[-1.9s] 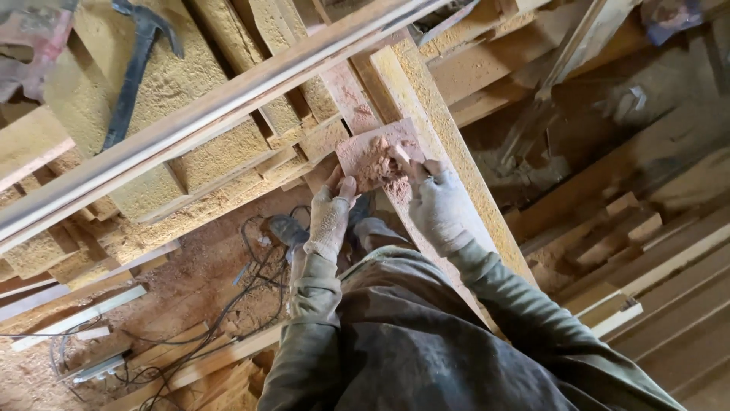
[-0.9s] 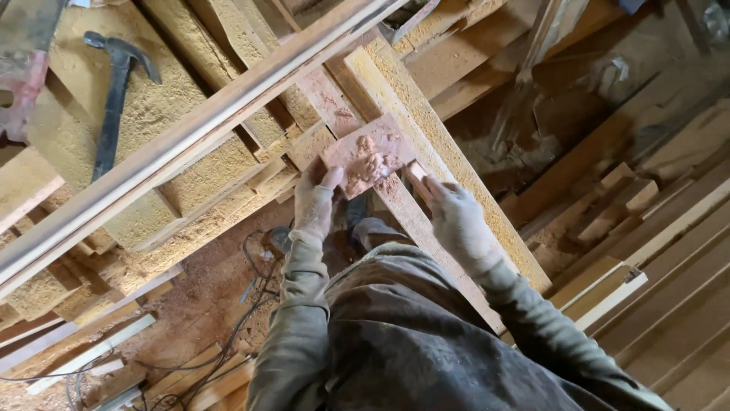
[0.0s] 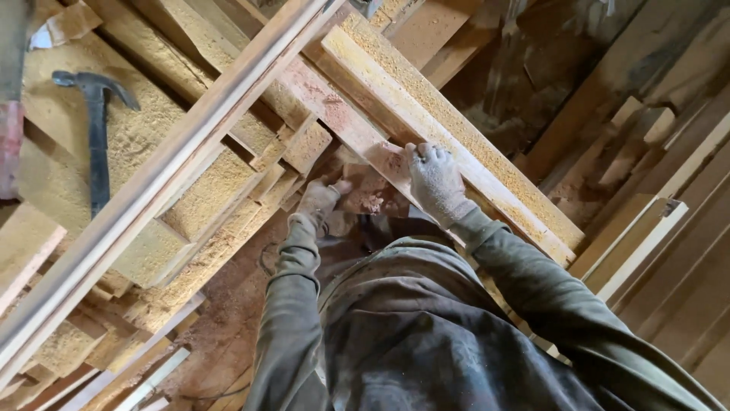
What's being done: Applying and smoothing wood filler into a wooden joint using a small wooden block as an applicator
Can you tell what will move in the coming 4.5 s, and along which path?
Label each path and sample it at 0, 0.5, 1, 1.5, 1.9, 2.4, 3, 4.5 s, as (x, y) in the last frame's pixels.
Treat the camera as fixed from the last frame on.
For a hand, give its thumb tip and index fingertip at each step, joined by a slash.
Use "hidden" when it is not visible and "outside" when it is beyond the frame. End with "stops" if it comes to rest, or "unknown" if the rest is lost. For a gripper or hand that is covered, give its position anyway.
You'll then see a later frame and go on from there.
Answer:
flat wooden board with pink filler: (372, 192) (359, 203) (361, 151) (365, 142) (365, 142) (366, 143) (368, 146) (379, 152)
small wooden applicator stick: (396, 156) (414, 167) (414, 159) (385, 160) (369, 164) (351, 172) (394, 174) (388, 179)
left hand: (357, 180)/(341, 176) (353, 183)/(330, 178) (332, 154)/(322, 140) (332, 141)/(317, 132) (333, 138)/(318, 130) (333, 140)/(321, 136) (336, 138)/(327, 133) (347, 157)/(324, 143)
right hand: (410, 174)/(411, 154) (418, 187)/(414, 184) (432, 171)/(418, 148) (412, 177)/(389, 163) (399, 180)/(372, 166) (394, 182)/(371, 179) (407, 193)/(401, 178) (412, 199)/(397, 166)

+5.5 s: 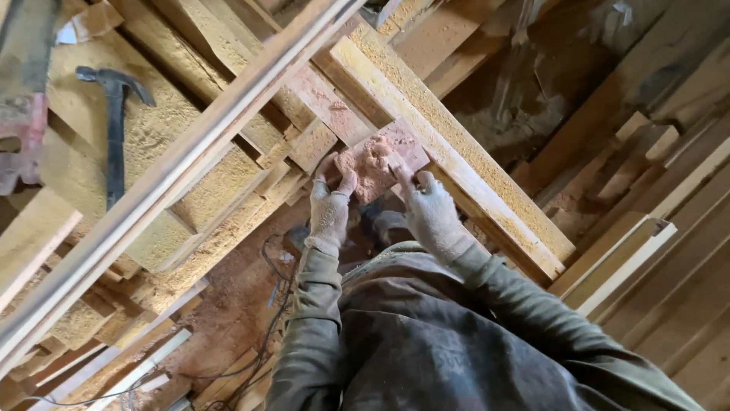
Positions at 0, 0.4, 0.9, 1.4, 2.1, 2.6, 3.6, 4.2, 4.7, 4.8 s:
small wooden applicator stick: (397, 163) (380, 168) (378, 172) (398, 179) (423, 148) (406, 177) (402, 171) (408, 163) (399, 149) (402, 166)
left hand: (351, 166)/(335, 152) (349, 167)/(332, 152) (350, 165)/(335, 156) (352, 167)/(336, 158) (352, 174)/(336, 162) (353, 173)/(334, 161) (357, 176)/(340, 166) stops
right hand: (409, 207)/(402, 186) (406, 215)/(393, 186) (390, 193)/(386, 179) (410, 213)/(400, 193) (420, 167)/(422, 148) (412, 217)/(406, 180) (409, 201)/(408, 180) (418, 197)/(414, 169) (407, 186)/(401, 156) (415, 201)/(404, 175)

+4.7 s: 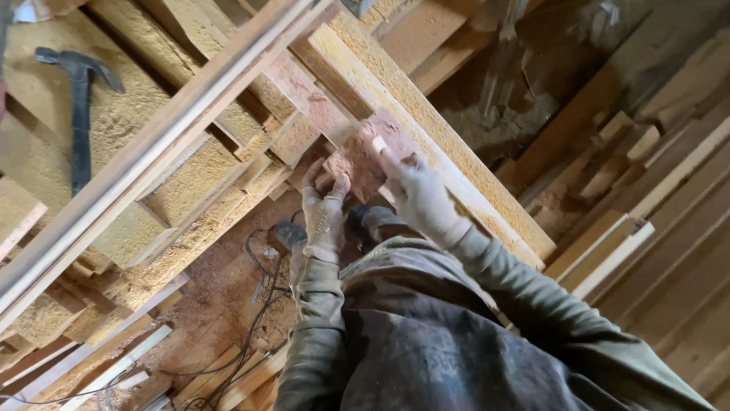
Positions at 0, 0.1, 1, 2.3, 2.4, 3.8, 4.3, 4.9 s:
small wooden applicator stick: (380, 146) (382, 163) (370, 148) (388, 141) (385, 147) (382, 181) (384, 172) (376, 179)
left hand: (338, 175)/(319, 163) (339, 175)/(321, 164) (342, 175)/(323, 164) (334, 174)/(322, 164) (336, 174)/(324, 164) (333, 172)/(323, 166) (339, 171)/(328, 162) (325, 167)/(323, 163)
right hand: (387, 184)/(381, 153) (396, 199)/(384, 172) (395, 174)/(367, 157) (405, 176)/(398, 146) (398, 179)/(391, 153) (418, 205)/(387, 189) (424, 203)/(391, 169) (421, 195)/(385, 179)

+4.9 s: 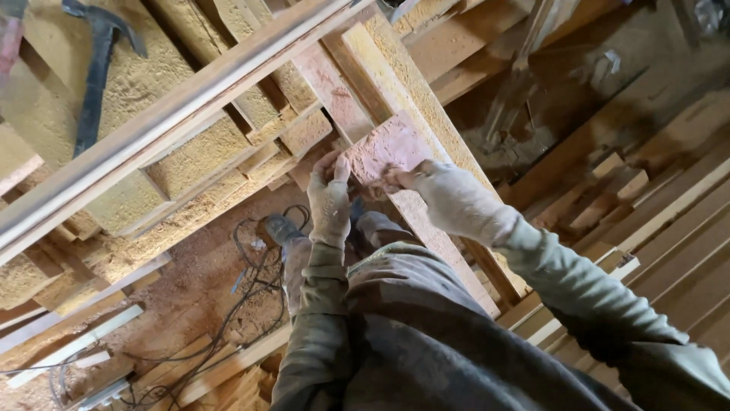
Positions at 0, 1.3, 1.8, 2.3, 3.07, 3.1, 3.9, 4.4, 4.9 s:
small wooden applicator stick: (391, 176) (368, 152) (386, 158) (413, 162) (397, 148) (403, 155) (394, 170) (384, 176) (395, 188)
right hand: (434, 196)/(399, 177) (400, 169)/(363, 145) (422, 182)/(380, 152) (418, 180)/(402, 155) (413, 178)/(392, 149) (414, 181)/(393, 151) (416, 194)/(397, 173) (432, 209)/(399, 173) (431, 204)/(398, 185)

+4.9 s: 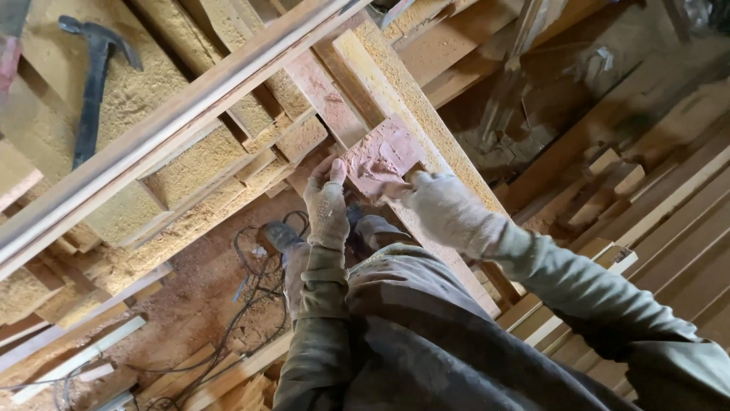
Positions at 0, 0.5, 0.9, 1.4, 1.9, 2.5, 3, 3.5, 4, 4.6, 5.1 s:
small wooden applicator stick: (388, 191) (385, 180) (367, 163) (391, 149) (410, 161) (365, 158) (379, 148) (387, 150) (406, 160) (403, 159) (423, 185)
right hand: (424, 205)/(391, 187) (409, 195)/(394, 186) (409, 175)/(373, 169) (400, 183)/(393, 155) (422, 185)/(410, 172) (397, 185)/(366, 160) (413, 173)/(379, 155) (399, 182)/(390, 153) (420, 186)/(400, 160) (402, 189)/(396, 161) (437, 198)/(425, 186)

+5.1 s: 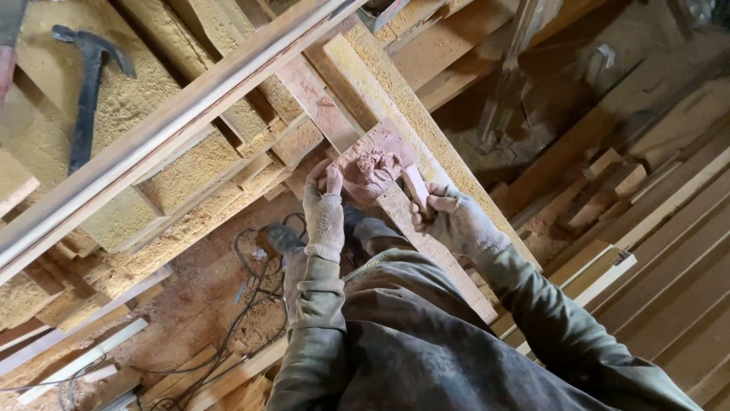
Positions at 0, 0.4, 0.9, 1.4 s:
small wooden applicator stick: (416, 187) (404, 167) (411, 186) (405, 170)
right hand: (430, 200)/(418, 189) (399, 192)/(410, 159) (416, 219)/(408, 191) (423, 197)/(421, 197)

